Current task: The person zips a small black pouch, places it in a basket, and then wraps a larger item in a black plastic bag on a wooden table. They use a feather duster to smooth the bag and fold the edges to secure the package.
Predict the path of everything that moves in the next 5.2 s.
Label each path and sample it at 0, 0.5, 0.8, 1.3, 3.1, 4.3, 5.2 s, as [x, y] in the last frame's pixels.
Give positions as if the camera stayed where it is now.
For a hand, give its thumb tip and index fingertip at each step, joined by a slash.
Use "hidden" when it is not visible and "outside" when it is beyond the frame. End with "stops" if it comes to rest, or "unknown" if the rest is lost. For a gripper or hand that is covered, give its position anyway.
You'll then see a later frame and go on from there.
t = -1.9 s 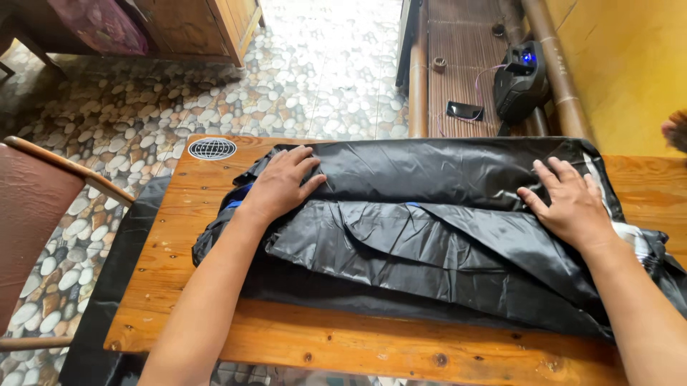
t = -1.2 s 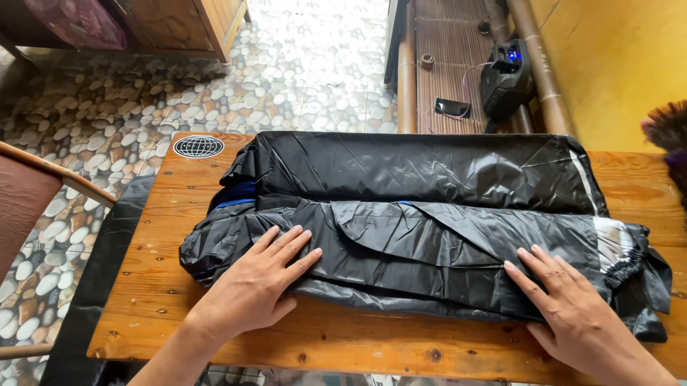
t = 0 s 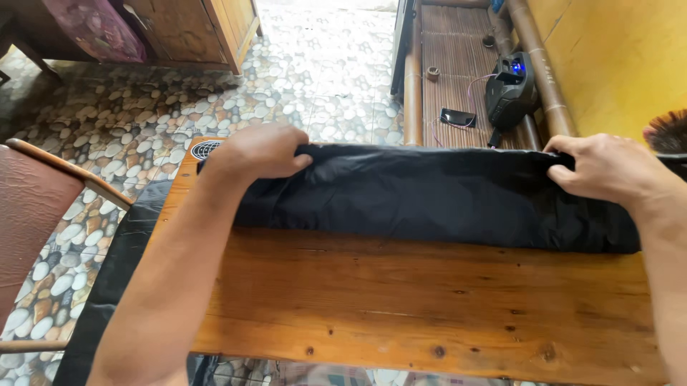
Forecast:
black plastic-wrapped package: [424, 198] [432, 209] [433, 211] [431, 210] [439, 209] [442, 207] [444, 213]
feather duster with green handle: [672, 145] [672, 145] [672, 145] [672, 145] [650, 199] [594, 181] [654, 155]
left hand: [307, 159]/[294, 156] [334, 165]/[301, 181] [315, 166]/[292, 174] [382, 188]/[376, 160] [261, 178]/[265, 166] [271, 182]/[261, 160] [284, 189]/[275, 166]
right hand: [556, 170]/[549, 156] [491, 165]/[509, 173] [501, 169]/[522, 175] [435, 189]/[438, 162] [641, 253]/[657, 238] [568, 313]/[573, 263] unknown

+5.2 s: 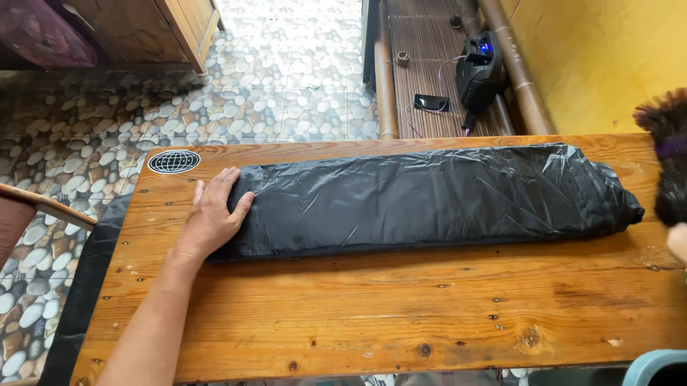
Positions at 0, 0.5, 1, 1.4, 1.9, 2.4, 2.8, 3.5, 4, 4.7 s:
black plastic-wrapped package: [421, 204] [421, 197] [425, 223] [431, 246] [439, 247] [428, 199] [427, 207] [427, 206] [420, 208] [419, 210]
feather duster with green handle: [619, 134] [650, 116] [650, 116] [650, 116] [650, 116] [650, 116] [650, 116] hidden hidden hidden
left hand: [253, 194]/[241, 171] [322, 169]/[307, 158] [330, 192]/[305, 183] [329, 223]/[307, 211] [329, 220]/[325, 206] [314, 211]/[318, 217] [345, 253]/[336, 206] [364, 276]/[363, 247] [373, 253]/[360, 213] [375, 238]/[358, 199]

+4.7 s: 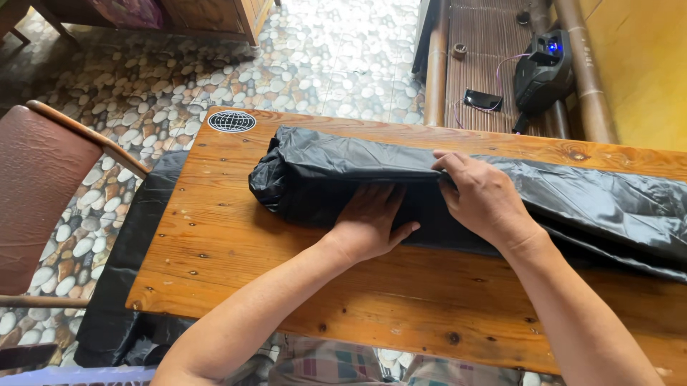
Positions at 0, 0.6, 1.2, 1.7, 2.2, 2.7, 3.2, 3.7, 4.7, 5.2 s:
black plastic-wrapped package: [467, 204] [468, 204] [467, 206] [461, 209] [461, 210] [460, 214] [457, 213] [456, 213] [457, 214] [465, 214]
left hand: [416, 226]/[403, 185] [412, 228]/[395, 210] [375, 226]/[370, 190] [365, 218]/[367, 209] [354, 233]/[350, 201] [348, 232]/[340, 205] [348, 230]/[341, 214] [351, 251]/[337, 219] [337, 226]/[330, 225] [335, 227]/[330, 226]
right hand: [442, 183]/[436, 165] [425, 208]/[415, 185] [420, 213]/[411, 193] [421, 220]/[418, 208] [445, 232]/[442, 220] [445, 231]/[441, 226] [437, 246]/[438, 233] [445, 253]/[441, 239] [568, 275]/[570, 232] [576, 271]/[572, 250]

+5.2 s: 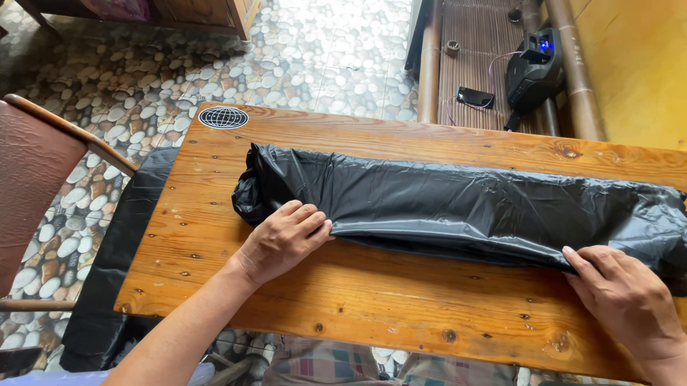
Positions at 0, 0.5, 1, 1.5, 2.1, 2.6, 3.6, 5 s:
black plastic-wrapped package: [462, 213] [463, 214] [466, 214] [459, 216] [459, 216] [460, 217] [449, 217] [448, 217]
left hand: [332, 227]/[326, 227] [335, 241]/[341, 233] [397, 196]/[379, 150] [372, 220]/[343, 160] [365, 224]/[329, 166] [337, 224]/[290, 168] [333, 227]/[281, 171] [319, 203]/[290, 165]
right hand: [570, 269]/[567, 248] [535, 278]/[520, 256] [484, 243]/[518, 260] [474, 221]/[499, 228] [389, 224]/[397, 179] [388, 224]/[397, 181] [339, 210]/[346, 171] [335, 216]/[341, 179]

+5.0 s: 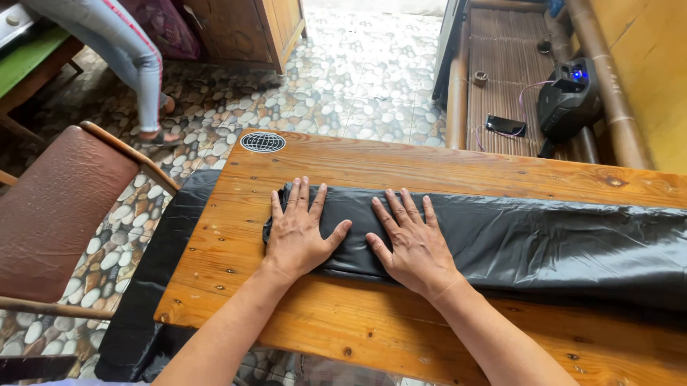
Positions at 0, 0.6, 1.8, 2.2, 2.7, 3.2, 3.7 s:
black plastic-wrapped package: [483, 243] [484, 246] [488, 245] [495, 243] [483, 231] [472, 230] [477, 227]
left hand: [351, 224]/[324, 187] [351, 224]/[324, 186] [349, 222]/[317, 182] [344, 213]/[315, 172] [434, 281]/[454, 235] [435, 270]/[458, 251] [503, 264]/[492, 251]
right hand: [366, 238]/[373, 201] [381, 239]/[403, 202] [463, 286]/[463, 236] [497, 290]/[492, 245] [497, 278]/[493, 238] [662, 305]/[650, 276] [635, 308]/[638, 276]

